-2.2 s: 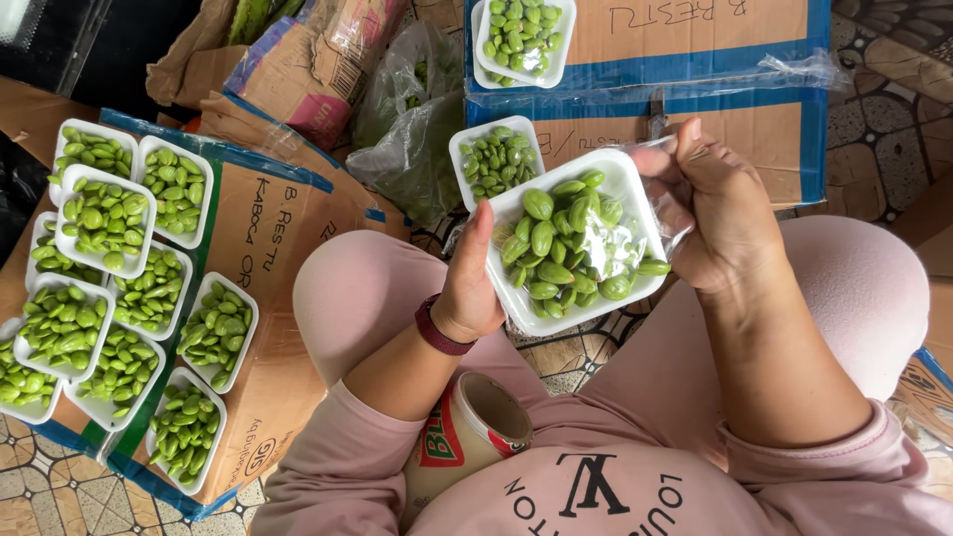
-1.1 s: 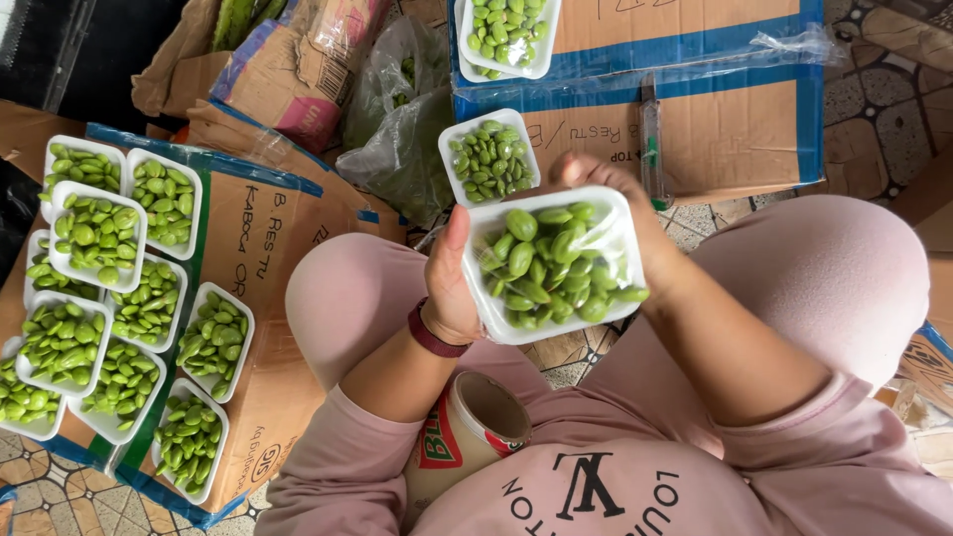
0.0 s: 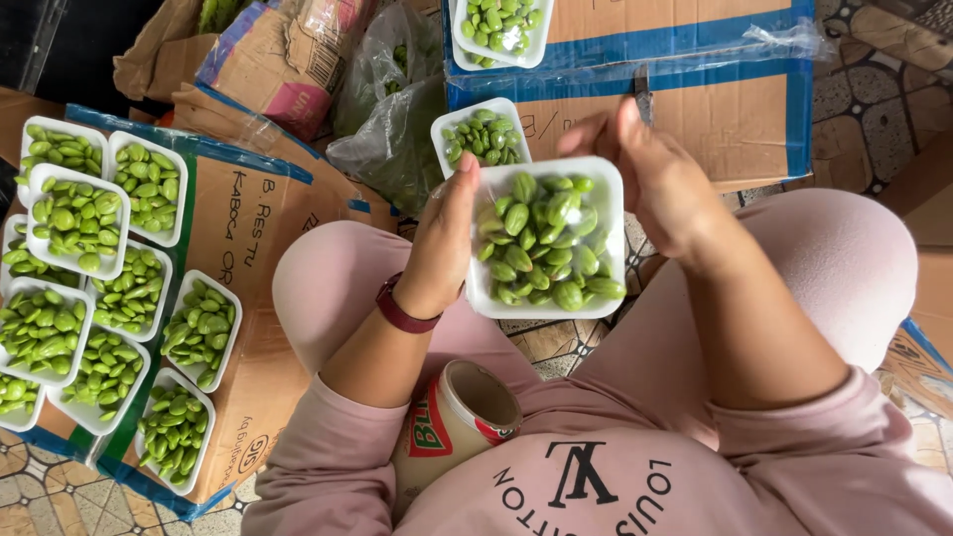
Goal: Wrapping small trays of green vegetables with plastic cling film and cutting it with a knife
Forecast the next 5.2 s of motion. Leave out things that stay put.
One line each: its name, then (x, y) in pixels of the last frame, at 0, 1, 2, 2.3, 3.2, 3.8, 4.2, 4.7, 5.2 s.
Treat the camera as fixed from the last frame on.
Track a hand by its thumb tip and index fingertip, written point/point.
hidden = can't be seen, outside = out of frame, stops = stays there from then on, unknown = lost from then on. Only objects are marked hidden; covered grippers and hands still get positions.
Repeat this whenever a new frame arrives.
white tray of green beans with cling film: (546, 238) (563, 219) (571, 254) (566, 255) (532, 274) (534, 257) (530, 255) (527, 252) (517, 258)
left hand: (458, 170)/(492, 164) (534, 210)/(562, 172) (547, 250)/(559, 238) (573, 241)/(563, 238) (548, 255)/(551, 238) (540, 237)/(542, 226) (537, 235)/(538, 222) (543, 238)/(532, 222) (530, 244)/(522, 234)
right hand: (609, 121)/(557, 152) (600, 166)/(599, 135) (615, 152)/(618, 160) (610, 147)/(616, 155) (643, 129)/(645, 137) (577, 230)/(581, 217) (587, 219)/(592, 205) (573, 189)/(582, 200) (582, 186)/(599, 196)

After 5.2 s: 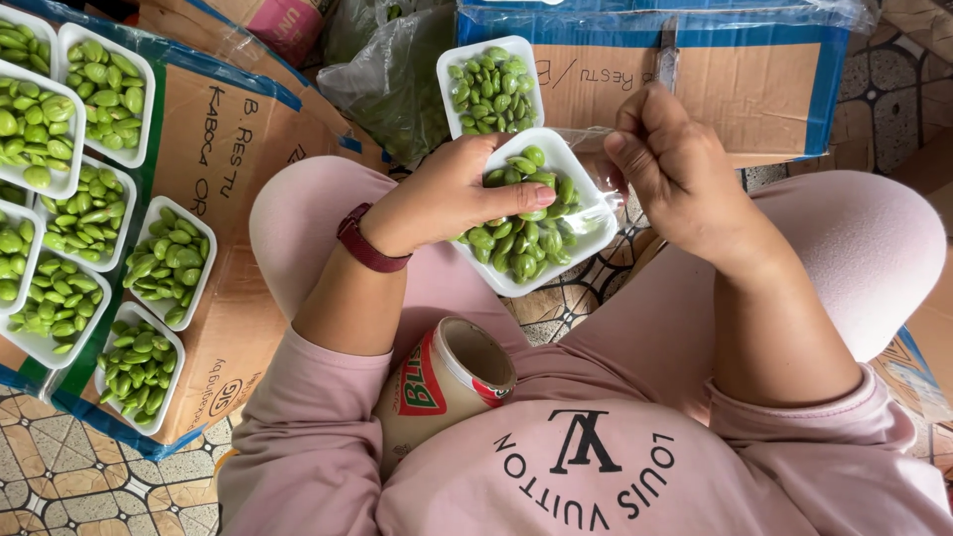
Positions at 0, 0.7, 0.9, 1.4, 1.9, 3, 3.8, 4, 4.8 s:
white tray of green beans with cling film: (532, 211) (545, 213) (562, 211) (559, 222) (582, 191) (602, 151) (608, 169) (606, 165) (595, 160)
left hand: (549, 197)/(539, 186) (570, 191)/(546, 179) (563, 196)/(555, 177) (561, 210)/(571, 173) (502, 138)/(583, 101) (515, 154)/(546, 105) (533, 185)/(568, 118) (525, 192)/(560, 102) (586, 168)/(553, 95)
right hand: (612, 137)/(629, 151) (601, 118)/(606, 149) (617, 106)/(624, 144) (589, 169)/(605, 189) (651, 93)/(657, 122) (705, 58)/(700, 93) (658, 84)/(659, 105) (650, 87)/(649, 105) (644, 100)/(638, 111)

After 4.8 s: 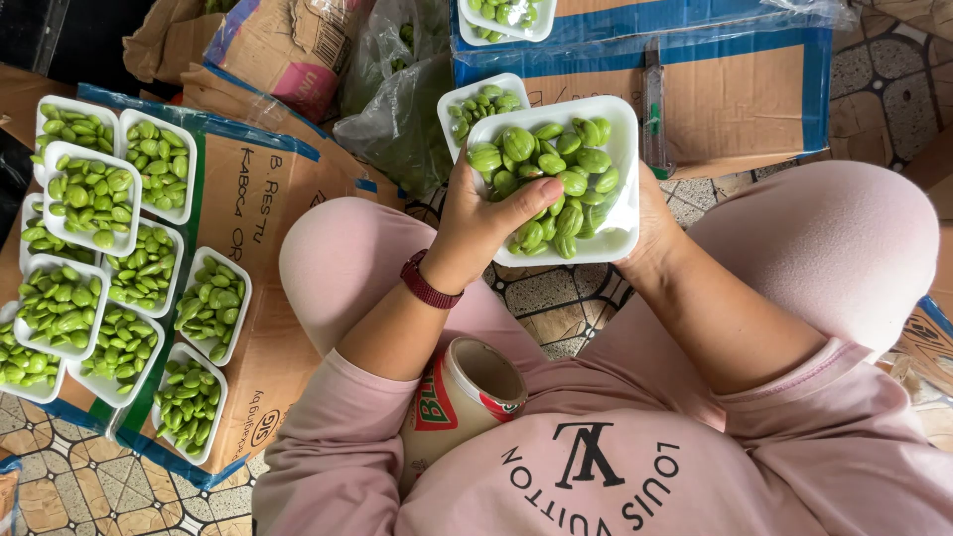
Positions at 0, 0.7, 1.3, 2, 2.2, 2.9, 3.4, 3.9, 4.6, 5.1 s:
white tray of green beans with cling film: (555, 182) (520, 125) (503, 122) outside outside stops
white tray of green beans: (27, 362) (27, 362) (27, 362) (27, 362) (27, 362) hidden hidden hidden outside (18, 366)
Bliss cling film roll: (459, 402) (459, 402) (459, 402) (459, 402) (459, 402) (459, 402) (459, 402) (459, 402) (461, 451) (453, 459)
left hand: (562, 188)/(526, 126) (490, 132)/(467, 96) (515, 134)/(469, 95) (537, 123)/(547, 122) (534, 111)/(543, 110) (512, 83)/(537, 61) (644, 115)/(660, 90) (484, 41)/(490, 11) (81, 351)/(92, 341) (102, 335)/(102, 334)
right hand: (613, 121)/(608, 131) (627, 103)/(618, 110) (584, 119)/(567, 103) outside outside (628, 431)/(630, 445) unknown

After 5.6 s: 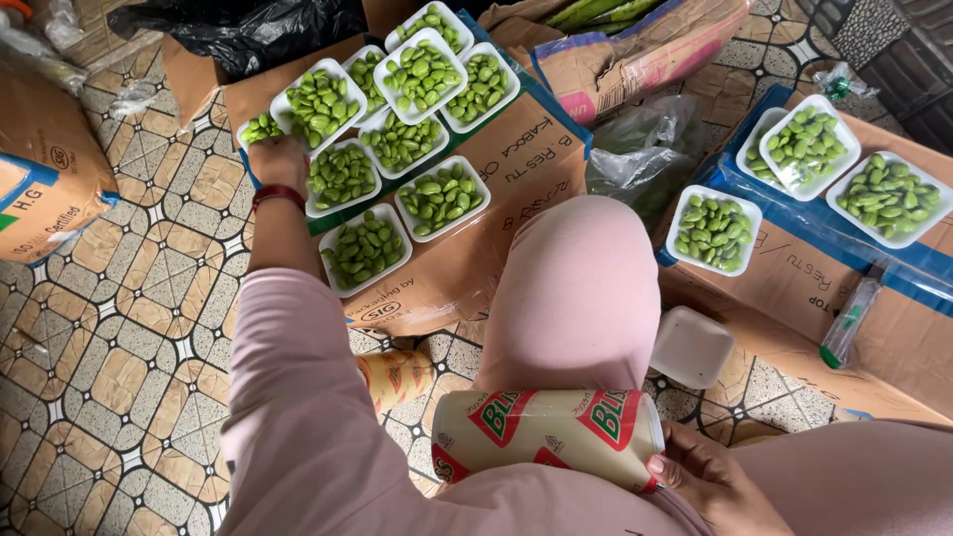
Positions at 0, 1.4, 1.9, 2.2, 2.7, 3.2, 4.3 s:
white tray of green beans: (267, 134) (852, 354) (884, 380) (876, 391) (951, 451) outside (934, 456)
Bliss cling film roll: (548, 438) (590, 439) (642, 474) (611, 477) (704, 509) outside outside
left hand: (293, 140)/(294, 139) (698, 398)/(686, 352) (670, 484)/(715, 454) outside/(656, 453) outside/(678, 476) outside/(758, 521) outside
right hand: (652, 459)/(620, 423) (893, 391)/(869, 363) (934, 403)/(901, 376) (930, 413)/(902, 386) outside outside outside

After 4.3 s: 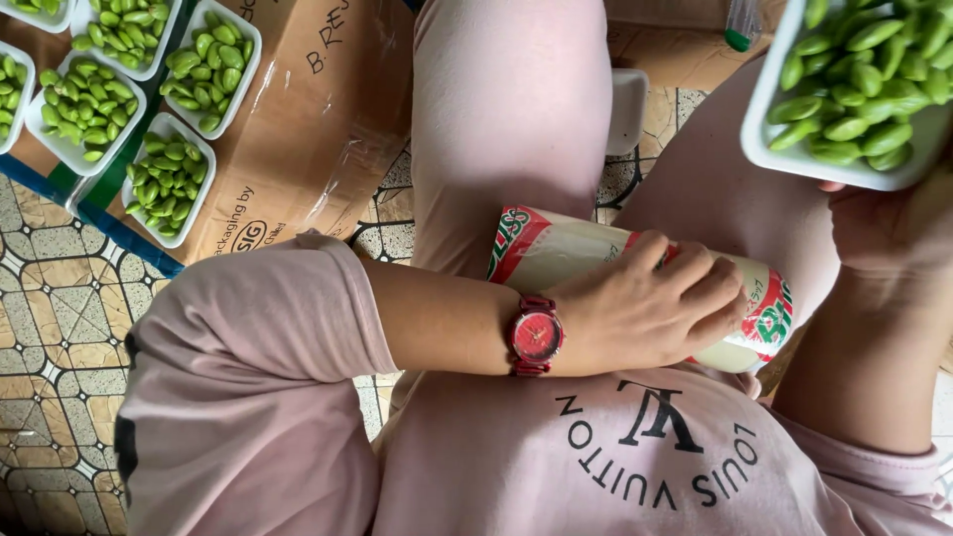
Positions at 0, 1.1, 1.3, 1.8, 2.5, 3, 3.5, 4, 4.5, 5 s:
white tray of green beans: (855, 83) (838, 105) (839, 104) (845, 105) (837, 105) (835, 103) (843, 99) (845, 95) (839, 99) (834, 97)
left hand: (705, 310)/(735, 288) (754, 320)/(752, 328) (739, 330)/(740, 343) (761, 289)/(746, 301) (740, 288)/(825, 277) (715, 257)/(715, 265) (610, 259)/(598, 261) (658, 323)/(671, 281) (684, 320)/(696, 300) (665, 355)/(657, 338)
right hand: (945, 112)/(903, 73) outside/(922, 61) outside/(924, 64) outside/(920, 59) outside/(922, 58) outside/(912, 63) outside/(913, 66) outside/(919, 52) outside/(913, 64) outside/(908, 53)

